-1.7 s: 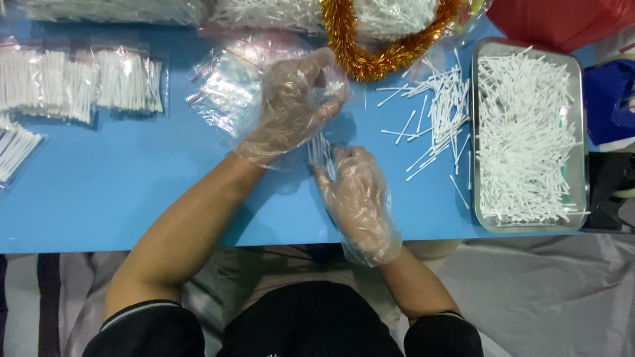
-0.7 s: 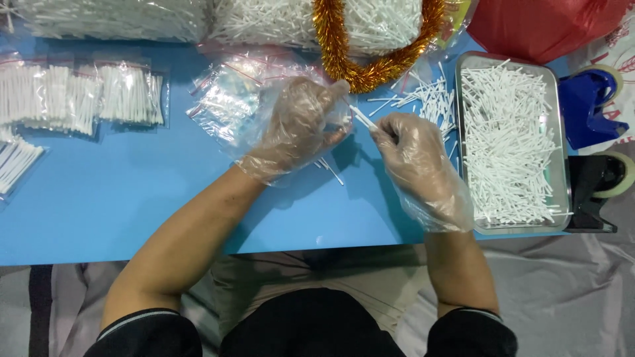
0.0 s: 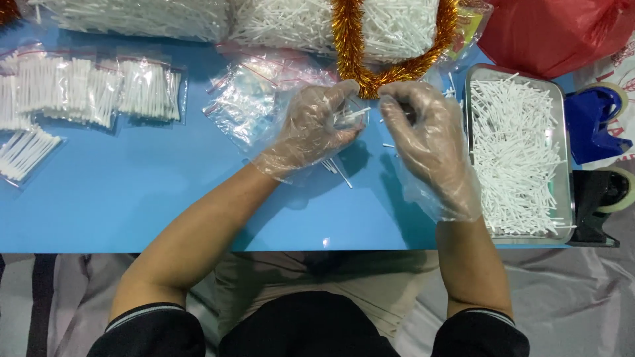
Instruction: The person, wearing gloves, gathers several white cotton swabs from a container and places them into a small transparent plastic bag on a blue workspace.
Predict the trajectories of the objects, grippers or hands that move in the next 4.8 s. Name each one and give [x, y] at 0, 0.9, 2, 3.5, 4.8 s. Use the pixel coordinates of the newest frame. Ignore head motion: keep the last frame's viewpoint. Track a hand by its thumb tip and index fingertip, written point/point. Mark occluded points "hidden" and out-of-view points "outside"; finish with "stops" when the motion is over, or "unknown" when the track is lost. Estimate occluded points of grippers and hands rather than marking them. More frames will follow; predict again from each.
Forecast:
small clear zip bag: [346, 115] [336, 106] [333, 113] [330, 99] [340, 119]
small bunch of white cotton swabs: [337, 169] [332, 155] [360, 116] hidden hidden
left hand: [365, 116]/[356, 86] [352, 115]/[347, 71] [342, 132]/[346, 85] [345, 106]/[337, 70] [351, 122]/[352, 87]
right hand: [387, 101]/[379, 95] [327, 165]/[338, 157] [374, 126]/[375, 143] [389, 138]/[398, 131] [337, 130]/[343, 119]

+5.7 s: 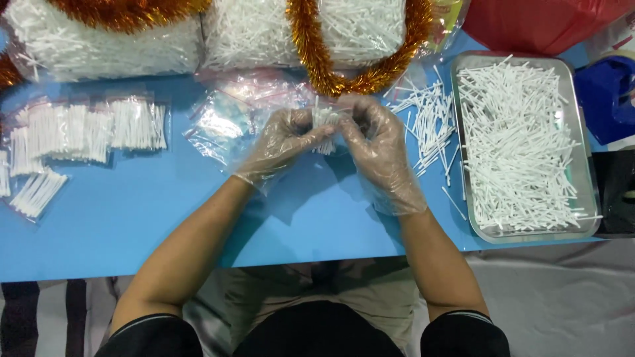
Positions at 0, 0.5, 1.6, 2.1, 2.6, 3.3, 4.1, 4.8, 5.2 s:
small clear zip bag: [324, 126] [327, 128] [314, 142] [318, 134] [318, 116] [322, 115] [314, 124] [320, 131] [320, 131]
left hand: [323, 133]/[325, 126] [335, 138]/[331, 144] [329, 143]/[319, 151] [330, 135]/[327, 137] [324, 132]/[331, 111] [324, 132]/[332, 116] [318, 124]/[294, 141] [319, 126]/[313, 143] [319, 121]/[312, 142]
right hand: [340, 119]/[337, 106] [328, 131]/[328, 102] [320, 145]/[315, 127] [336, 132]/[328, 128] [321, 142]/[330, 139] [340, 128]/[332, 114] [325, 141]/[325, 144] [331, 122]/[332, 114] [328, 124]/[331, 110]

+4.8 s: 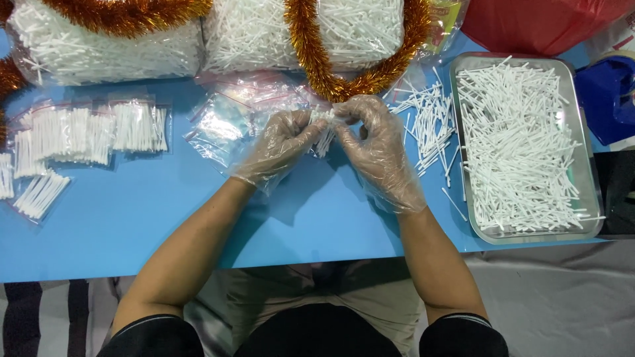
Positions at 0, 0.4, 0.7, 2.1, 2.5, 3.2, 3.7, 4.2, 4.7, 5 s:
small clear zip bag: [323, 130] [323, 129] [323, 131] [326, 145] [322, 145] [322, 151] [320, 141] [330, 133] [334, 124] [333, 128]
left hand: [322, 124]/[316, 142] [322, 119]/[315, 140] [324, 120]/[315, 141] [332, 137]/[320, 140] [328, 143]/[335, 124] [330, 142]/[331, 105] [328, 134]/[325, 95] [333, 151]/[330, 148] [343, 151]/[335, 153] [332, 142]/[331, 150]
right hand: [334, 121]/[335, 112] [331, 122]/[334, 108] [331, 127]/[335, 113] [326, 141]/[321, 117] [334, 142]/[326, 126] [334, 144]/[319, 128] [332, 129]/[340, 104] [345, 116]/[348, 120] [333, 125]/[344, 137] [336, 118]/[344, 135]

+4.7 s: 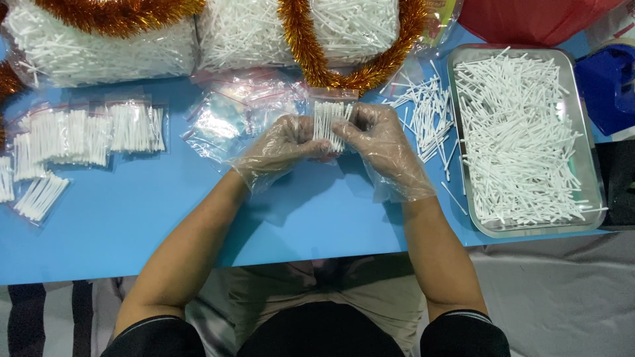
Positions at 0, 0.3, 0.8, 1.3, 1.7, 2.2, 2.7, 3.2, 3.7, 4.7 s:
small clear zip bag: [332, 121] [332, 124] [332, 129] [335, 139] [333, 137] [331, 131] [330, 128] [334, 127] [336, 124] [339, 122]
left hand: [341, 147]/[334, 149] [330, 139]/[329, 147] [335, 142]/[334, 148] [331, 154]/[333, 157] [331, 149]/[333, 152] [331, 140]/[332, 145] [327, 138]/[330, 141] [327, 141]/[328, 147] [335, 140]/[333, 142] [334, 143]/[332, 141]
right hand: [331, 121]/[342, 134] [334, 115]/[343, 132] [341, 123]/[342, 103] [341, 139]/[325, 116] [341, 140]/[328, 117] [343, 129]/[335, 108] [346, 114]/[344, 115] [346, 108]/[349, 122] [351, 106]/[355, 120] [354, 100]/[354, 111]

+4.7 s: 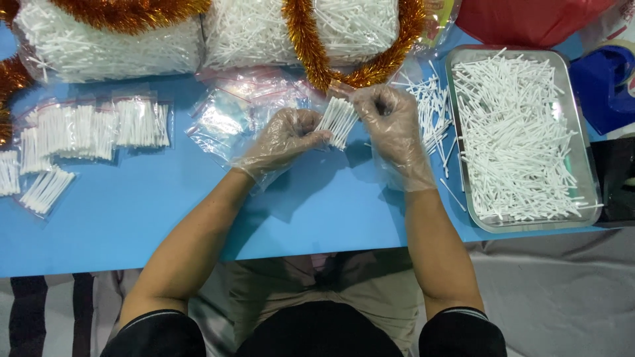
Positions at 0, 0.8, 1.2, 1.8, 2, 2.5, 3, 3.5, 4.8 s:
small clear zip bag: [338, 118] [335, 118] [335, 120] [338, 122] [337, 118] [337, 102] [317, 97] [142, 120] [130, 135]
left hand: [333, 139]/[332, 137] [329, 134]/[328, 134] [329, 132]/[328, 134] [335, 133]/[317, 147] [331, 131]/[312, 144] [325, 119]/[324, 120] [309, 115]/[307, 109] [138, 134]/[126, 129] [213, 149]/[205, 161]
right hand: [353, 96]/[354, 107] [346, 107]/[354, 89] [339, 111]/[347, 94] [327, 120]/[340, 100] [345, 102]/[350, 83] [339, 112]/[349, 118] [317, 119]/[325, 130] [158, 127]/[165, 136] [302, 154]/[300, 157]

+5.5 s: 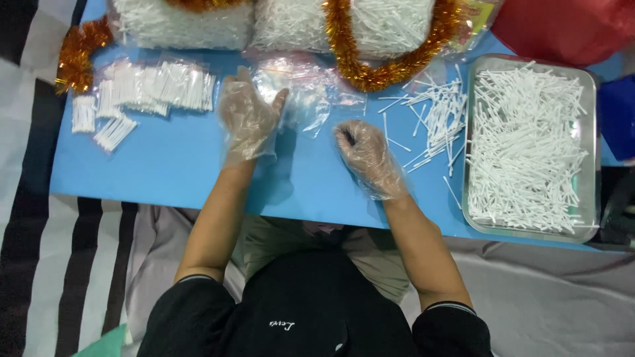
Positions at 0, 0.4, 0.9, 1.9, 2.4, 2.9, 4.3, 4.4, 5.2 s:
pair of white cotton swabs: [392, 136] [392, 136] [390, 144] [362, 176] [361, 180] [363, 181] [362, 186] [365, 184] [380, 189]
left hand: [287, 95]/[245, 75] [334, 135]/[332, 122] [389, 160]/[389, 145] [354, 190]/[354, 170] [361, 204]/[354, 198] [353, 195]/[347, 198] [367, 185]/[366, 188] [365, 185]/[362, 186] [372, 187]/[370, 190]
right hand: [339, 133]/[338, 135] [363, 138]/[362, 139] [406, 186]/[417, 182] [379, 194]/[387, 183] [362, 206]/[368, 192] [371, 198]/[375, 189] [371, 196]/[366, 204] [374, 192]/[371, 204] [382, 190]/[382, 200]

